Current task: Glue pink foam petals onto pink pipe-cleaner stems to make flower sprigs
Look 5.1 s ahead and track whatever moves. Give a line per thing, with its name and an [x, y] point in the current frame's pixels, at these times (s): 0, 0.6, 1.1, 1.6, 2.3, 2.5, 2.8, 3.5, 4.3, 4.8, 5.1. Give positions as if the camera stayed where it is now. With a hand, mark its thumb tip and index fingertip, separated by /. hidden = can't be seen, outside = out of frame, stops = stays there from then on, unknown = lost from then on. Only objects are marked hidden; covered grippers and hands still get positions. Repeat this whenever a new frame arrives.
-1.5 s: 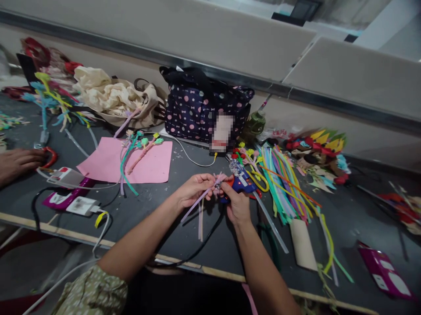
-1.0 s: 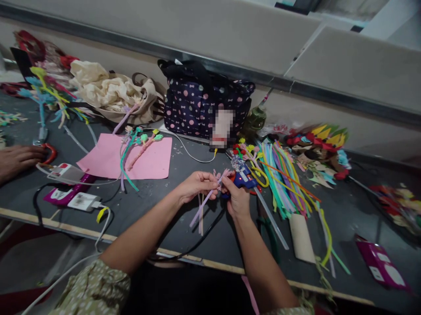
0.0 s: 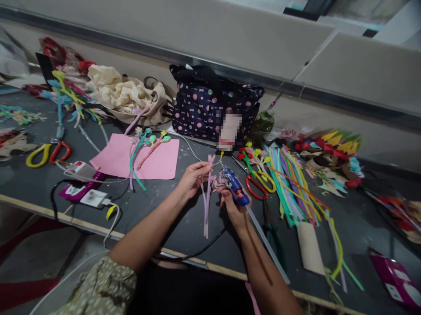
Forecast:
blue hot glue gun: [234, 186] [232, 185] [233, 185] [233, 185] [233, 186] [232, 186] [232, 187] [232, 187] [231, 187] [239, 183] [243, 181]

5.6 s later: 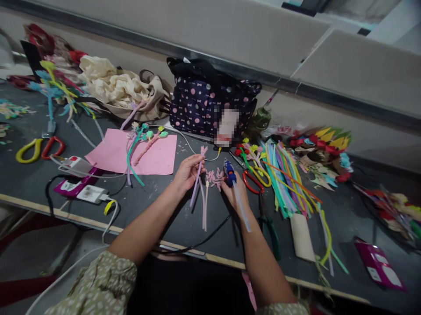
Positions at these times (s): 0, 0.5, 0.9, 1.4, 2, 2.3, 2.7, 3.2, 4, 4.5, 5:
blue hot glue gun: [230, 173] [223, 175] [223, 175] [243, 172] [243, 172] [244, 173] [245, 174] [246, 174] [250, 173] [248, 174] [246, 174]
pink pipe-cleaner stem with foam petals: [198, 176] [197, 176] [200, 177] [204, 181] [207, 187] [207, 184] [207, 185] [208, 186] [199, 191] stops
left hand: [204, 157]/[203, 157] [204, 158]/[204, 157] [206, 160]/[205, 159] [211, 165]/[212, 163] [216, 172]/[218, 171] [214, 169]/[216, 167] [216, 171]/[217, 170] [216, 172]/[218, 171] [219, 181]/[219, 182] [220, 183]/[220, 184] [221, 183]/[221, 186]
right hand: [223, 181]/[225, 179] [219, 183]/[223, 180] [217, 184]/[223, 180] [228, 175]/[228, 176] [226, 175]/[228, 175] [226, 175]/[226, 174] [227, 175]/[227, 175] [229, 175]/[230, 176] [231, 177]/[234, 177] unknown

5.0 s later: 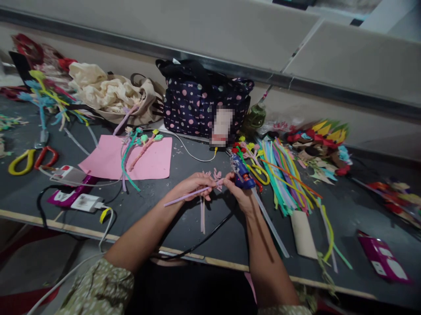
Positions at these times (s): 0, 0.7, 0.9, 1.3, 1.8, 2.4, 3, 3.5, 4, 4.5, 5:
blue hot glue gun: [242, 174] [240, 174] [240, 174] [240, 175] [250, 173] [252, 173] [238, 177] [227, 181] stops
pink pipe-cleaner stem with foam petals: [193, 193] [193, 193] [193, 192] [194, 192] [196, 192] [199, 187] [198, 181] stops
left hand: [218, 184]/[217, 187] [218, 185]/[217, 186] [218, 185]/[217, 187] [219, 185]/[218, 187] [216, 182]/[216, 183] [212, 170]/[210, 172] [208, 166]/[207, 166] stops
right hand: [225, 179]/[229, 179] [225, 180]/[228, 179] [225, 180]/[229, 179] [225, 180]/[229, 179] [232, 175]/[234, 174] [235, 174]/[233, 174] [224, 180]/[218, 181] [214, 185]/[214, 184] stops

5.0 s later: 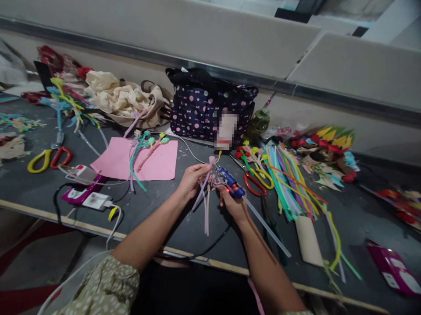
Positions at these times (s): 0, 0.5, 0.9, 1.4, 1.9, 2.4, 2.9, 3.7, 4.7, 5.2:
blue hot glue gun: [231, 183] [230, 183] [230, 184] [230, 184] [229, 184] [228, 183] [245, 174] [235, 175] [240, 177] [249, 177]
left hand: [212, 167]/[211, 168] [212, 167]/[210, 168] [212, 167]/[211, 168] [212, 167]/[211, 168] [212, 167]/[210, 168] [212, 166]/[210, 168] [205, 162]/[204, 163] [209, 165]/[207, 166] [215, 172]/[215, 173] [219, 176]/[217, 177]
right hand: [218, 186]/[218, 185] [217, 186]/[218, 186] [217, 186]/[218, 186] [217, 187]/[218, 187] [216, 187]/[217, 187] [215, 187]/[216, 188] [232, 178]/[234, 180] [227, 183]/[231, 182] [224, 180]/[225, 180] [231, 179]/[238, 179]

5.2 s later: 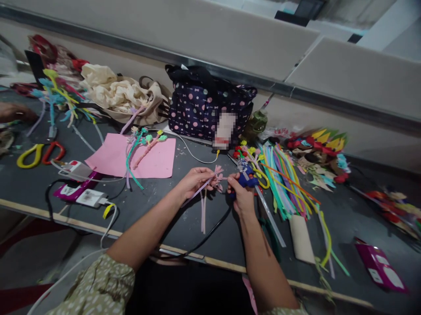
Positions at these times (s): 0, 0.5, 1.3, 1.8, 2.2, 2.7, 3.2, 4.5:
left hand: [216, 175]/[214, 175] [217, 182]/[214, 183] [219, 184]/[217, 186] [220, 186]/[217, 188] [220, 186]/[217, 188] [220, 187]/[217, 189] [219, 187]/[216, 189] [210, 167]/[208, 168]
right hand: [229, 178]/[235, 178] [229, 180]/[234, 181] [226, 180]/[230, 183] [225, 181]/[229, 184] [225, 181]/[228, 184] stops

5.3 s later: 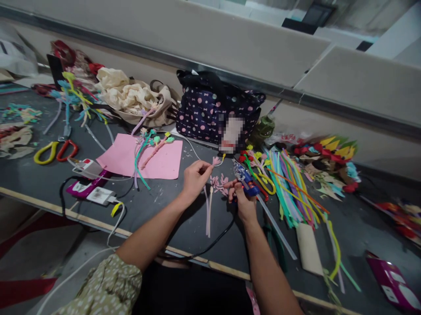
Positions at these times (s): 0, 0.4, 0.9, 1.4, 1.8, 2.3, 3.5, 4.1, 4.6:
blue hot glue gun: [247, 181] [245, 182] [237, 184] [236, 184] [236, 185] [237, 185] [235, 185] [234, 184] [246, 178]
right hand: [236, 183]/[232, 184] [236, 184]/[231, 185] [227, 188]/[222, 190] [225, 188]/[220, 193] [224, 188]/[223, 191] [223, 188]/[224, 192] [222, 189]/[224, 196] [222, 188]/[223, 195] [235, 181]/[237, 183]

